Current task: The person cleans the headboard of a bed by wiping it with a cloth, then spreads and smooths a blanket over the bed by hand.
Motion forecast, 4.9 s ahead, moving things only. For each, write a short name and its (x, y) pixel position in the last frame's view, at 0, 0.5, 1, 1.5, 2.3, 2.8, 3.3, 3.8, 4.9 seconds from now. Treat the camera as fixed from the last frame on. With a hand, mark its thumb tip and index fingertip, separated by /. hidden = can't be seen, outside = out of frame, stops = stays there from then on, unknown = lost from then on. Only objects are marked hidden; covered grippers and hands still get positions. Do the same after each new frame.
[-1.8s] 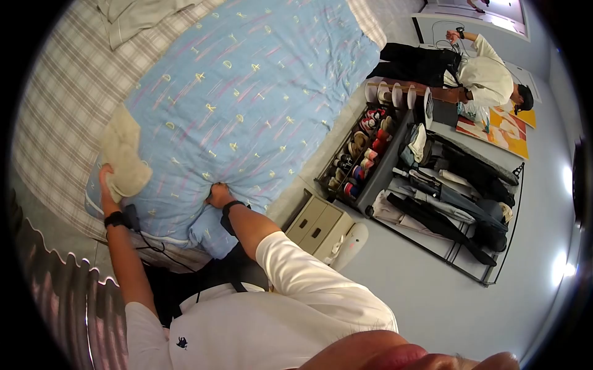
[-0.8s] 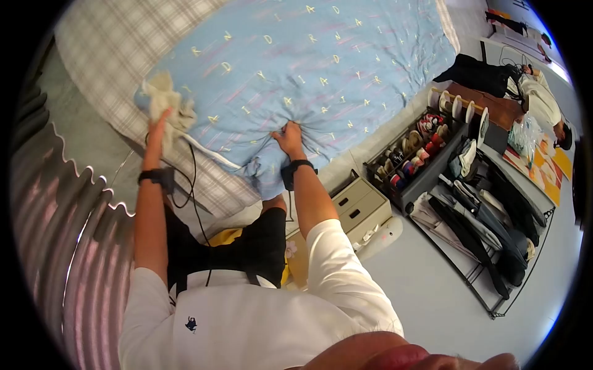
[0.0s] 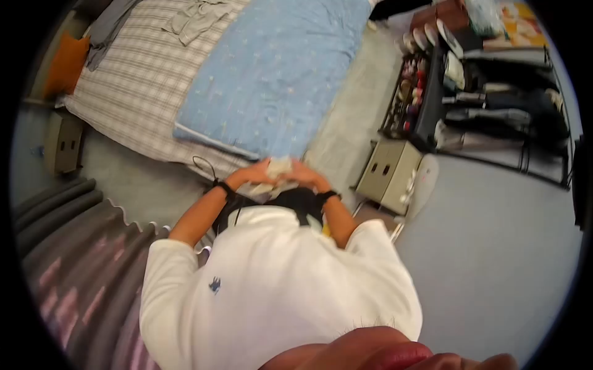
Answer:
cream cleaning cloth: (277, 170) (339, 164) (373, 180) (402, 194) stops
light blue blanket with letter print: (273, 74) (273, 74) (273, 74) (263, 111) (260, 95) (264, 63) (266, 62) (264, 55) (266, 59)
left hand: (276, 185)/(278, 163) (277, 170)/(279, 156) (284, 161)/(285, 161) (256, 151)/(251, 148) (244, 121)/(248, 111) (260, 142)/(273, 133) (233, 132)/(236, 116) (227, 90)/(215, 92) (237, 100)/(226, 100)
right hand: (280, 177)/(279, 162) (364, 178)/(361, 179) (421, 192)/(418, 187) (286, 146)/(301, 147) (286, 117)/(279, 123) (302, 104)/(290, 107) (289, 78)/(297, 68) (221, 127)/(222, 125) (295, 82)/(303, 82)

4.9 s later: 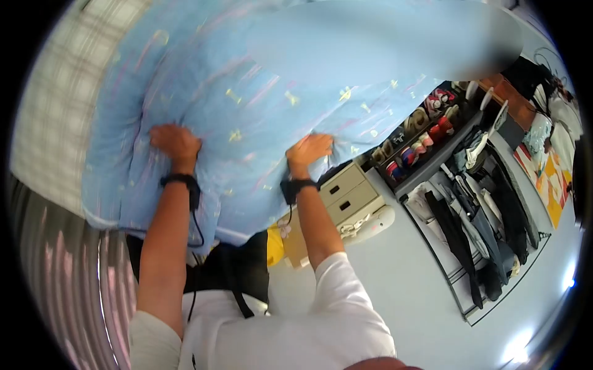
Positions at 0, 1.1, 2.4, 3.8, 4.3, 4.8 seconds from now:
light blue blanket with letter print: (269, 102) (281, 104) (297, 74) (311, 68) (300, 55) (335, 64)
left hand: (188, 142)/(167, 137) (173, 116)/(163, 118) (170, 119)/(160, 124) (259, 217)/(260, 210) (239, 238)/(237, 235) (225, 310)/(231, 317)
right hand: (301, 135)/(314, 136) (362, 108)/(363, 115) (359, 92)/(361, 98) (483, 65)/(487, 61) (476, 68)/(473, 68) (555, 82)/(551, 70)

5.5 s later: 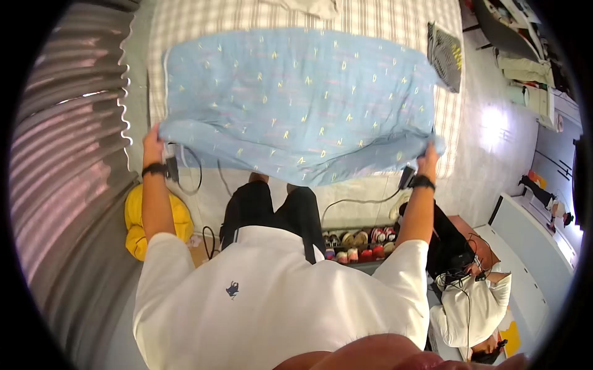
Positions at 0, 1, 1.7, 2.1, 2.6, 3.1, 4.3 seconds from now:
left hand: (162, 137)/(159, 122) (126, 136)/(127, 132) (164, 172)/(156, 168) (214, 177)/(214, 176) (172, 209)/(174, 212) (172, 179)/(175, 182) (189, 155)/(185, 143)
right hand: (430, 141)/(428, 139) (462, 165)/(460, 162) (420, 195)/(422, 194) (365, 185)/(362, 184) (288, 142)/(291, 139) (243, 174)/(248, 158) (295, 181)/(297, 180)

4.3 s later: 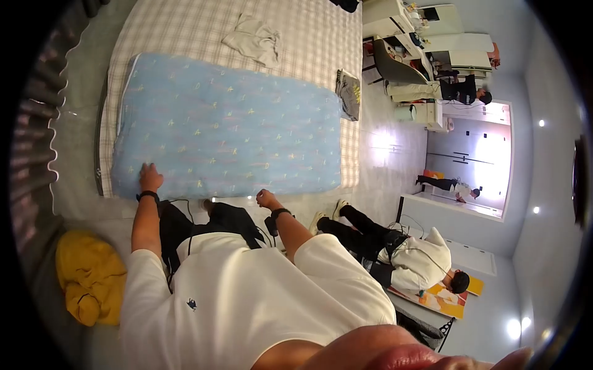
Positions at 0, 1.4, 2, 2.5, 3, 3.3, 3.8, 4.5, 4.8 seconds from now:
light blue blanket with letter print: (230, 128) (223, 149) (235, 143) (232, 138) (215, 146) (209, 154) (212, 155) (211, 158) (213, 149)
left hand: (158, 177)/(152, 164) (132, 104)/(124, 99) (134, 98)/(127, 94) (150, 71)/(144, 71) (145, 72)/(134, 73) (150, 123)/(143, 113) (155, 127)/(151, 117) (153, 126)/(152, 120) (154, 141)/(152, 126)
right hand: (256, 196)/(256, 196) (168, 70)/(183, 68) (167, 76)/(185, 65) (169, 74)/(184, 65) (171, 78)/(187, 65) (169, 75)/(187, 64) (169, 77)/(187, 64) (156, 85)/(160, 79) (177, 90)/(176, 87)

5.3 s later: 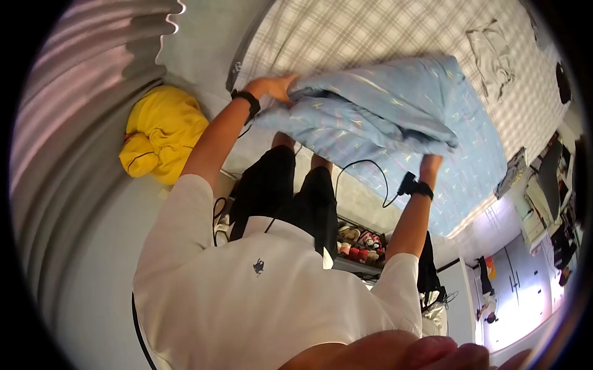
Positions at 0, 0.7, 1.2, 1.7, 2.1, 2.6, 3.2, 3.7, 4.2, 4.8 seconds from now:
light blue blanket with letter print: (398, 125) (419, 154) (441, 197) (451, 238) (460, 238) (434, 195) (450, 223) (456, 226) (457, 199) (473, 239)
left hand: (292, 107)/(303, 74) (330, 150)/(338, 129) (352, 171)/(366, 163) (387, 222)/(393, 203) (425, 253)/(424, 243) (403, 181)/(382, 169) (507, 197)/(502, 185) (467, 236)/(473, 227) (407, 232)/(416, 214) (427, 252)/(427, 251)
right hand: (438, 137)/(435, 131) (357, 155)/(366, 146) (358, 221)/(388, 204) (390, 261)/(418, 243) (424, 263)/(438, 249) (403, 219)/(416, 220) (411, 219)/(419, 215) (418, 246)/(428, 243) (424, 215)/(421, 207) (460, 263)/(465, 254)

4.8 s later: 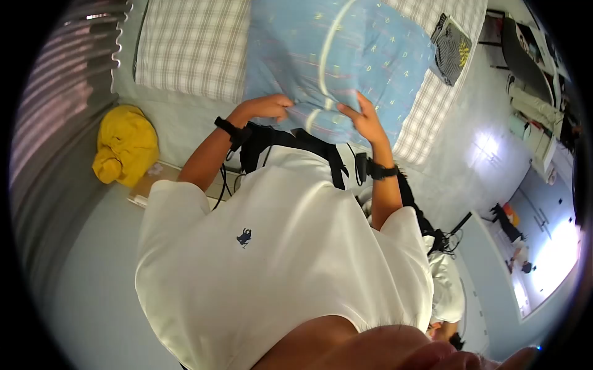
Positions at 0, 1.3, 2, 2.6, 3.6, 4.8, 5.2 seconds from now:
light blue blanket with letter print: (338, 65) (331, 59) (330, 59) (305, 43) (294, 78) (211, 64) (214, 51)
left hand: (281, 116)/(280, 115) (254, 96)/(250, 88) (262, 105)/(273, 91) (250, 92)/(254, 86) (232, 98)/(224, 76) (157, 83)/(162, 64) (157, 88)/(160, 67)
right hand: (341, 107)/(340, 89) (301, 92)/(311, 89) (318, 99)/(347, 97) (308, 89)/(325, 92) (220, 126)/(233, 114) (197, 102)/(206, 102) (195, 60)/(213, 63)

